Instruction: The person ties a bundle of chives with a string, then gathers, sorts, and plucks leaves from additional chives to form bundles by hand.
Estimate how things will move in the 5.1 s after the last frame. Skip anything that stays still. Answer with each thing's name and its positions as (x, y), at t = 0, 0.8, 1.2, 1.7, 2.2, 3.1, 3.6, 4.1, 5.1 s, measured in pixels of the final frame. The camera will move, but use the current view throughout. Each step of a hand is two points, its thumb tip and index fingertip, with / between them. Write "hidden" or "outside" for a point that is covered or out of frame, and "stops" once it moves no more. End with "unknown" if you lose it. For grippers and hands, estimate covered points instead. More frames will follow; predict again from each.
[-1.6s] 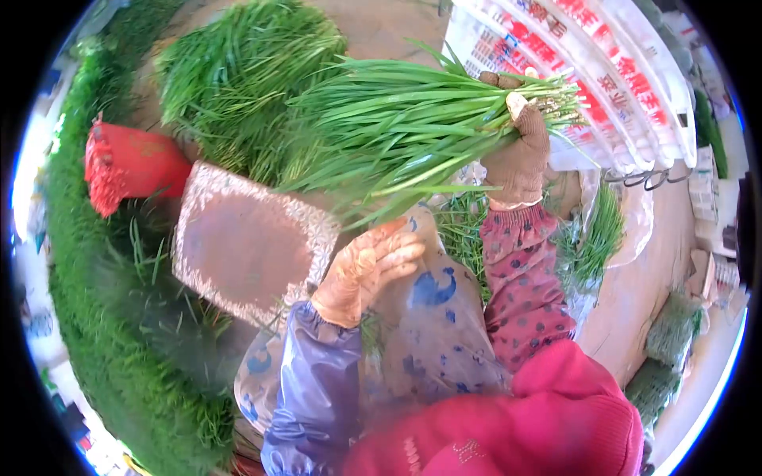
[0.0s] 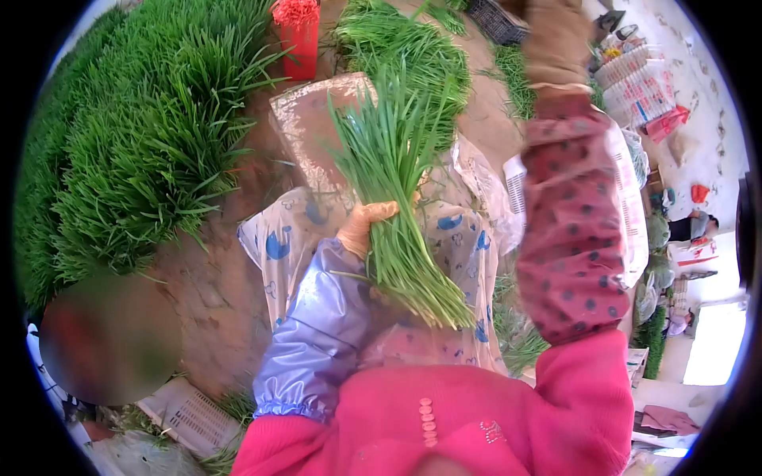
bunch of green chives: (391, 202) (435, 85) (385, 97) (404, 89) (432, 134) (484, 208) (466, 264) (458, 292) (466, 292)
left hand: (396, 203)/(412, 192) (443, 131)/(435, 94) (389, 130)/(381, 92) (368, 134)/(356, 74) (445, 203)/(447, 190) (480, 245)/(477, 237) (424, 276)/(448, 248) (421, 295)/(440, 275) (430, 287)/(462, 267)
right hand: outside (428, 90)/(420, 61) (372, 120)/(375, 94) (388, 83)/(390, 73) (432, 123)/(438, 112) (481, 255)/(478, 225) (529, 249)/(519, 246) (543, 277)/(538, 273) (531, 296)/(540, 288)

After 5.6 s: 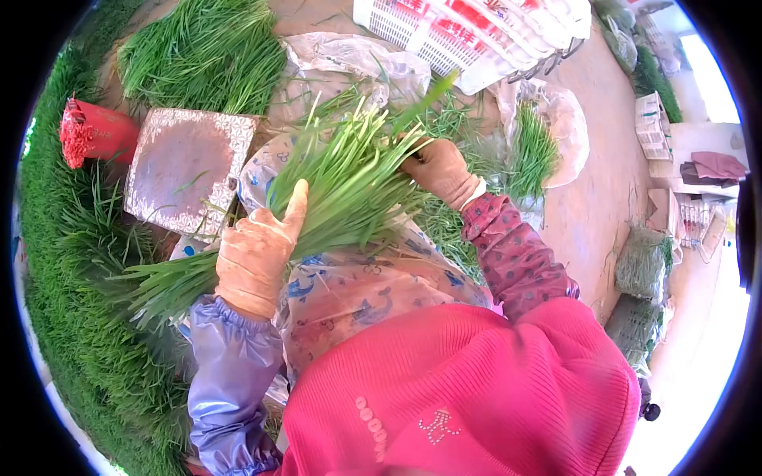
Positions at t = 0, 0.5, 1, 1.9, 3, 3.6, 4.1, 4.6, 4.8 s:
bunch of green chives: (312, 214) (315, 228) (316, 236) (312, 237) (312, 243) (309, 244) (311, 220) (306, 201) (312, 202)
left hand: (254, 230)/(300, 181) (258, 236)/(310, 197) (262, 244)/(317, 206) (258, 253)/(308, 211) (254, 259)/(313, 229) (247, 271)/(276, 228) (277, 272)/(259, 221) (266, 253)/(266, 234) (253, 254)/(253, 245)
right hand: (399, 159)/(395, 146) (474, 129)/(480, 128) (415, 200)/(411, 197) (388, 188)/(379, 171) (450, 145)/(449, 135) (377, 123)/(370, 123) (382, 176)/(370, 123) (382, 142)/(367, 99) (382, 120)/(372, 118)

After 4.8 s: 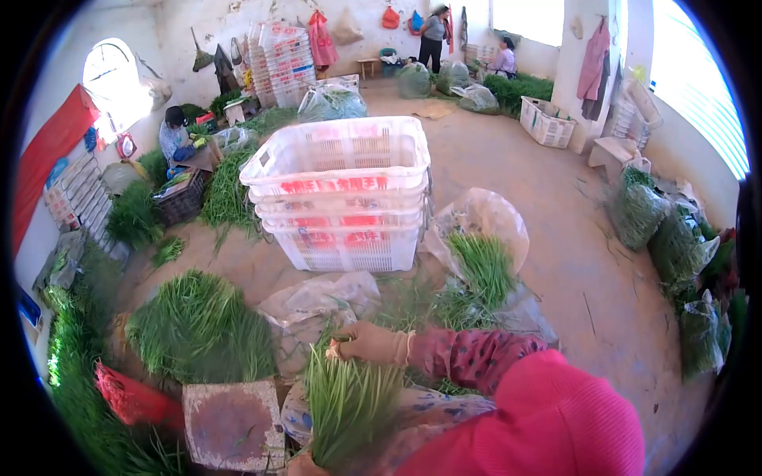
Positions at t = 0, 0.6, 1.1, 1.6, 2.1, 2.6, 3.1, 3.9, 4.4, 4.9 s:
bunch of green chives: (343, 416) (344, 417) (351, 417) (357, 420) (360, 424) (359, 428) (360, 426) (351, 426) (328, 431) (319, 431)
left hand: (318, 467)/(315, 461) (342, 462)/(333, 443) (344, 462)/(331, 438) (345, 460)/(334, 441) (345, 467)/(334, 439) (335, 467)/(335, 430) (335, 466)/(335, 433) (345, 469)/(332, 455) (337, 473)/(327, 458) (333, 475)/(327, 459)
right hand: (333, 353)/(331, 353) (395, 242)/(390, 243) (362, 366)/(363, 362) (360, 345)/(356, 336) (371, 318)/(368, 304) (321, 375)/(321, 378) (357, 330)/(351, 322) (341, 353)/(334, 351) (353, 358)/(329, 344) (321, 353)/(312, 346)

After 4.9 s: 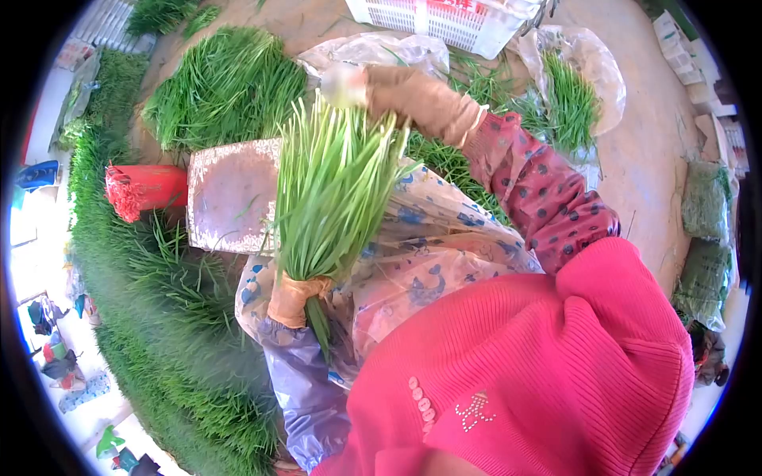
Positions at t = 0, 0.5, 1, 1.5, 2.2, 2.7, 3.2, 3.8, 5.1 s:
bunch of green chives: (325, 214) (330, 211) (325, 216) (321, 218) (312, 239) (299, 250) (298, 252) (303, 249) (295, 247)
left hand: (324, 283)/(324, 256) (331, 273)/(330, 247) (325, 284)/(328, 267) (325, 285)/(325, 268) (305, 303)/(308, 283) (296, 322)/(302, 292) (292, 325)/(301, 297) (295, 316)/(304, 297) (268, 306)/(298, 291)
right hand: (361, 99)/(350, 89) (378, 138)/(374, 129) (431, 42)/(427, 36) (357, 133)/(345, 120) (418, 132)/(411, 111) (379, 71)/(367, 80) (372, 79)/(363, 80) (383, 158)/(354, 116) (374, 120)/(355, 133)

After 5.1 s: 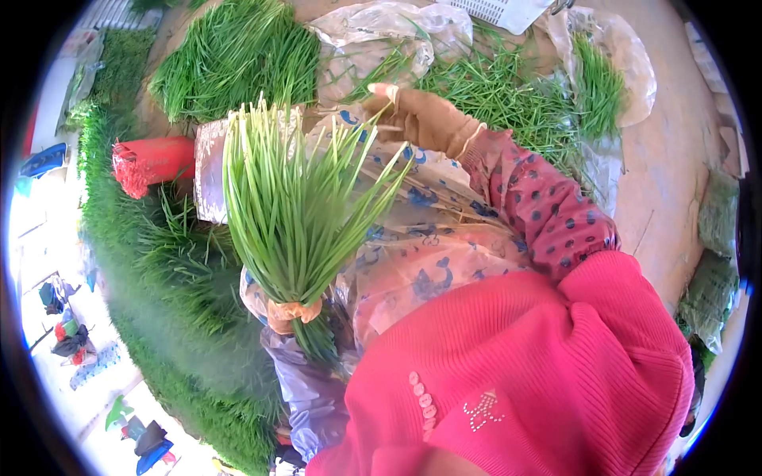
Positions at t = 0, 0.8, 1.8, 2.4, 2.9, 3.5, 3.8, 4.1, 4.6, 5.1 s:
bunch of green chives: (298, 232) (278, 235) (285, 237) (285, 233) (281, 243) (171, 221) (248, 236) (320, 231) (297, 264) (331, 241)
left hand: (269, 294)/(300, 278) (249, 282)/(287, 272) (294, 305)/(288, 268) (302, 307)/(295, 272) (294, 310)/(286, 283) (216, 301)/(213, 282) (257, 315)/(226, 269) (336, 304)/(320, 258) (304, 326)/(264, 229) (348, 268)/(341, 237)
right hand: (387, 96)/(366, 109) (342, 139)/(341, 136) (451, 36)/(449, 40) (347, 162)/(350, 159) outside (238, 154)/(234, 184) (222, 126)/(206, 165) (262, 131)/(242, 183) (230, 152)/(188, 223) (331, 80)/(330, 87)

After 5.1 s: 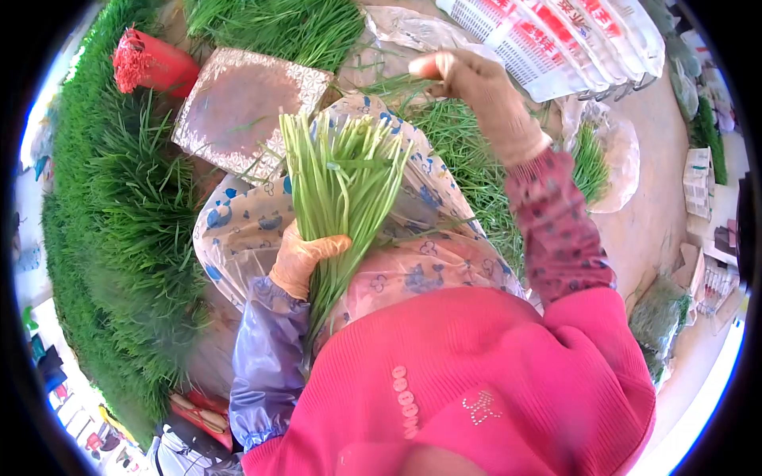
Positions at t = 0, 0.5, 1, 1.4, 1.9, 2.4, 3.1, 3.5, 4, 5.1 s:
left hand: (348, 247)/(345, 214) (349, 245)/(336, 215) (342, 236)/(330, 214) (333, 231)/(333, 216) (314, 228)/(319, 212) (316, 230)/(321, 206) (337, 244)/(335, 216) (335, 241)/(336, 215) (332, 245)/(331, 216) (330, 237)/(329, 217)
right hand: (430, 71)/(417, 75) (460, 96)/(442, 92) (364, 178)/(370, 168) (462, 90)/(463, 74) (390, 154)/(381, 104) (397, 144)/(401, 101) (403, 169)/(402, 140) (398, 165)/(370, 114) (401, 143)/(376, 107) (401, 182)/(394, 173)

